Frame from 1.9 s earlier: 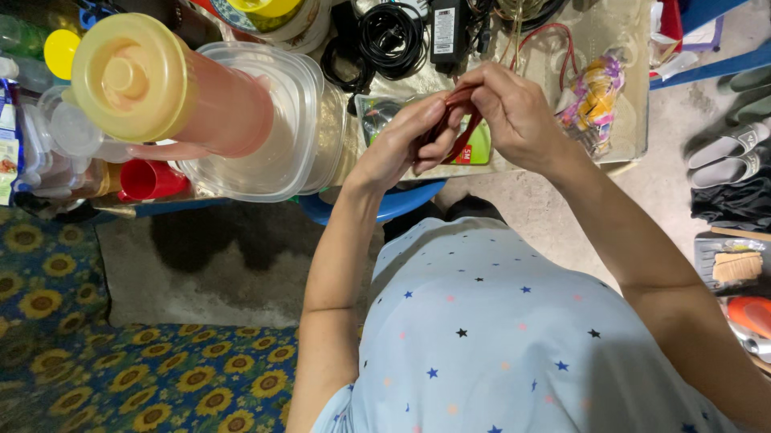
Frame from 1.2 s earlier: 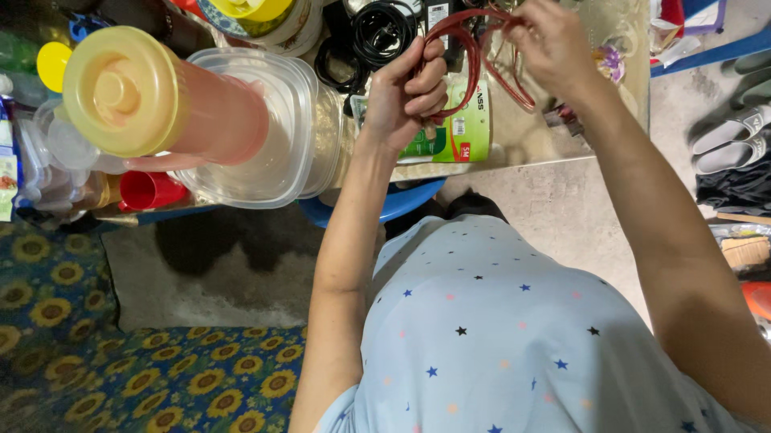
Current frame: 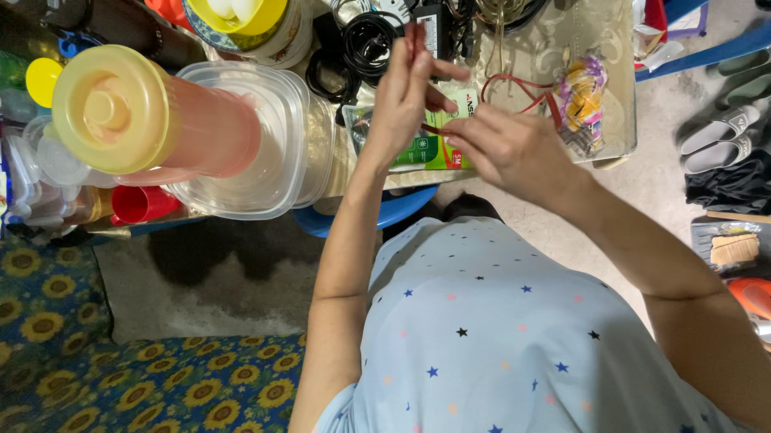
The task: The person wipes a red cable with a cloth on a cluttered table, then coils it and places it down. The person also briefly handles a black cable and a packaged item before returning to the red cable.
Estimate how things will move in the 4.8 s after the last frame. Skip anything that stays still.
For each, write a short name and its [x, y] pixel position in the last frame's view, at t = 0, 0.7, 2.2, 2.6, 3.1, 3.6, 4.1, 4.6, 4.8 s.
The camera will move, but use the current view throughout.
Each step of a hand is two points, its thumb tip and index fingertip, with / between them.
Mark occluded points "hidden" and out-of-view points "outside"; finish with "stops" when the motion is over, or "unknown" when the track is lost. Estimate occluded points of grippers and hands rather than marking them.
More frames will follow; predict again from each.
red cable: [417, 66] [486, 117] [464, 49] [464, 49] [449, 54] [447, 68] [470, 86] [425, 15] [431, 24]
left hand: [422, 53]/[432, 36] [463, 100]/[491, 99] [486, 64]/[473, 48] [475, 41]/[465, 35] [464, 62]/[463, 51] [465, 90]/[463, 67] [450, 62]/[454, 81] [448, 14]/[445, 11] [464, 45]/[445, 28]
right hand: [453, 146]/[456, 128] [478, 92]/[487, 74] [490, 106]/[485, 100] [549, 91]/[545, 73] [555, 111]/[590, 64] [515, 59]/[511, 52] [480, 71]/[470, 58] [463, 115]/[454, 102] [468, 112]/[469, 105]

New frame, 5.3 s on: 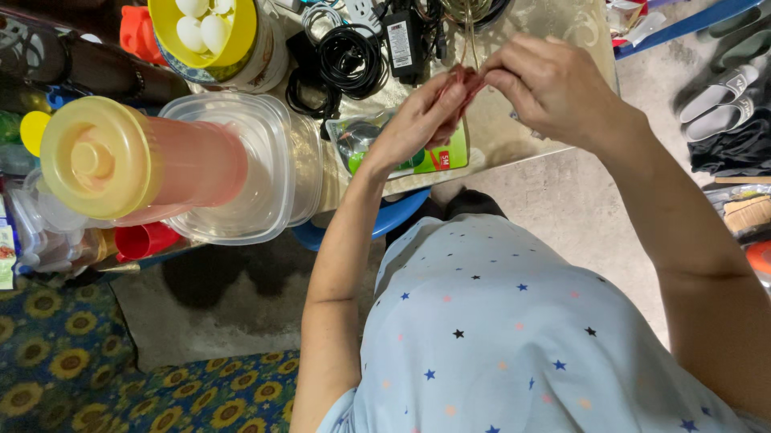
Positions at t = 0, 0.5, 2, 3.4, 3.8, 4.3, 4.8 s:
red cable: [458, 99] [484, 128] [463, 113] [551, 41] [547, 36] [546, 43] [546, 43]
green and clear plastic package: [401, 142] [401, 142] [401, 142] [401, 142] [401, 142] [422, 141] [415, 143]
left hand: [463, 91]/[478, 89] [455, 112]/[455, 136] [444, 82]/[446, 105] [537, 57]/[520, 57] [558, 91]/[554, 70] [438, 181]/[413, 118] [425, 171]/[399, 118]
right hand: [485, 82]/[494, 74] [488, 83]/[468, 83] [484, 93]/[457, 95] [554, 47]/[567, 12] [556, 36]/[561, 13] [495, 134]/[483, 129] [457, 140]/[448, 131]

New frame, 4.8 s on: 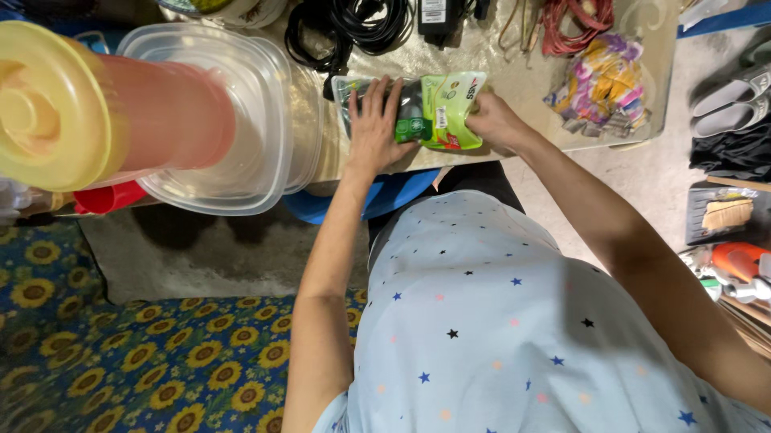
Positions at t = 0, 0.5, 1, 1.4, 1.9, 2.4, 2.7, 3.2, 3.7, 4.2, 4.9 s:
green and clear plastic package: [412, 112] [412, 106] [414, 96] [417, 101] [406, 106] stops
black cable with red and white plugs: [411, 100] [407, 94] [523, 81] [579, 79] [531, 80] [487, 91] [481, 97] [482, 94] [487, 108] [492, 96] [501, 120]
left hand: [418, 146]/[398, 79] [422, 140]/[394, 74] [422, 139]/[392, 72] [450, 130]/[419, 64] [472, 73]/[500, 76] [463, 79]/[493, 80] [466, 93]/[487, 80] [483, 123]/[498, 84] [477, 96]/[489, 70] [482, 97]/[488, 60] [491, 116]/[492, 89]
right hand: [459, 116]/[451, 103] [471, 108]/[463, 92] [583, 75]/[578, 65] [636, 81]/[628, 87] [661, 69]/[636, 84] [580, 80]/[584, 57] [486, 120]/[495, 92] [504, 100]/[510, 85] [506, 97]/[521, 99] [516, 97]/[509, 88] [515, 120]/[506, 83]

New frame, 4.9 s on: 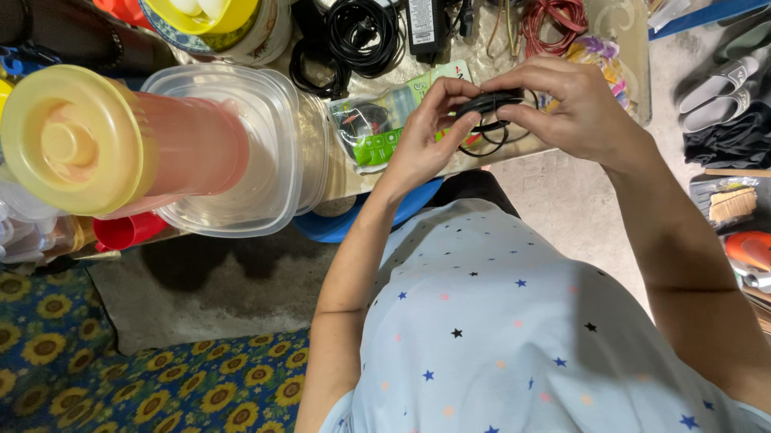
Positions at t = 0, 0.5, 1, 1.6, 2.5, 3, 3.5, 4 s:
black cable with red and white plugs: [488, 111] [480, 120] [481, 120] [440, 94] [465, 102] stops
left hand: [479, 116]/[477, 94] [479, 129]/[472, 102] [484, 127]/[478, 96] [428, 96]/[424, 80] [366, 20]/outside [361, 21]/outside [355, 22]/outside [359, 28]/outside
right hand: [500, 117]/[488, 85] [491, 131]/[495, 104] [503, 118]/[502, 108] [482, 94]/[477, 80] [682, 4]/outside [716, 1]/outside [715, 5]/outside [723, 1]/outside

